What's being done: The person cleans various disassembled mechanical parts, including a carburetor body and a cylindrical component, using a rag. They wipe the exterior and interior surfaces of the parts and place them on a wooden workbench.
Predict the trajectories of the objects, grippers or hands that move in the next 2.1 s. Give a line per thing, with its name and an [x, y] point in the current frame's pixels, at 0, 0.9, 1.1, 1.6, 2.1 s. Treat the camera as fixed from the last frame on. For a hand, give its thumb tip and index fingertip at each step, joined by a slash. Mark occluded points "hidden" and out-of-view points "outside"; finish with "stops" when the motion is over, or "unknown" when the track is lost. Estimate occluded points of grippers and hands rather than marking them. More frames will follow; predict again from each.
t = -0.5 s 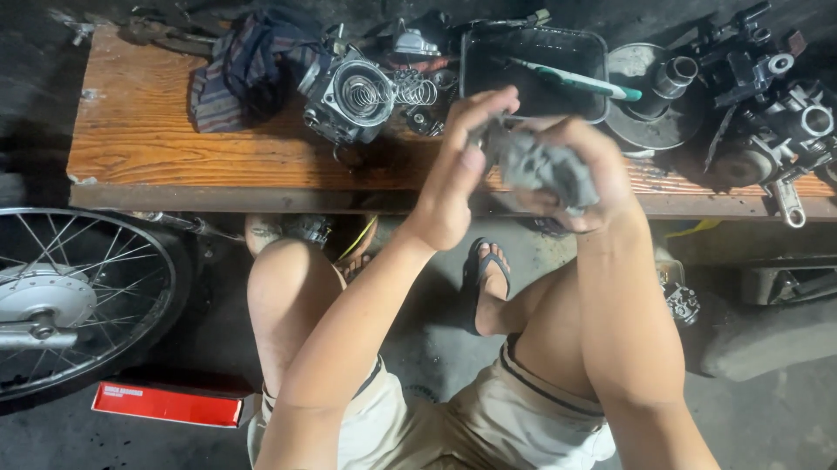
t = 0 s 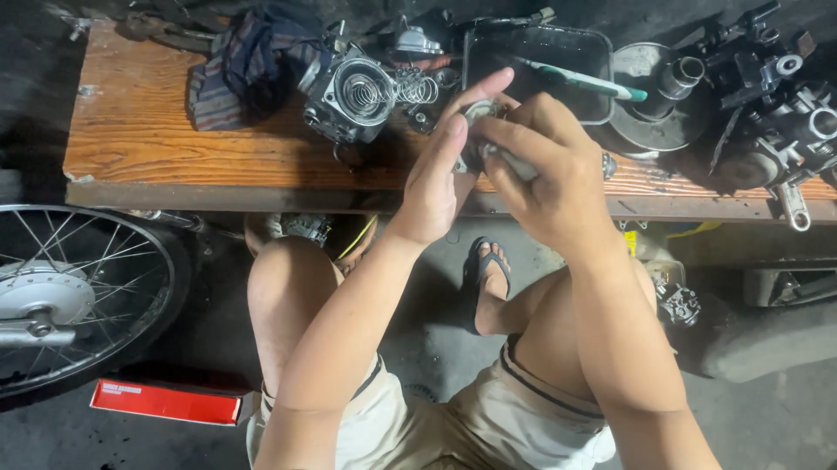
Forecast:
gray rag: [511, 157] [520, 146] [518, 159] [557, 129] [514, 136]
round silver carburetor cap: [475, 129] [469, 128] [471, 126] [476, 121] [492, 128]
left hand: [463, 122]/[509, 78] [450, 110]/[504, 75] [475, 123]/[512, 70] [446, 104]/[493, 49] [473, 116]/[509, 68]
right hand: [490, 157]/[480, 125] [503, 148]/[499, 121] [480, 150]/[488, 122] [587, 91]/[585, 80] [519, 108]/[525, 89]

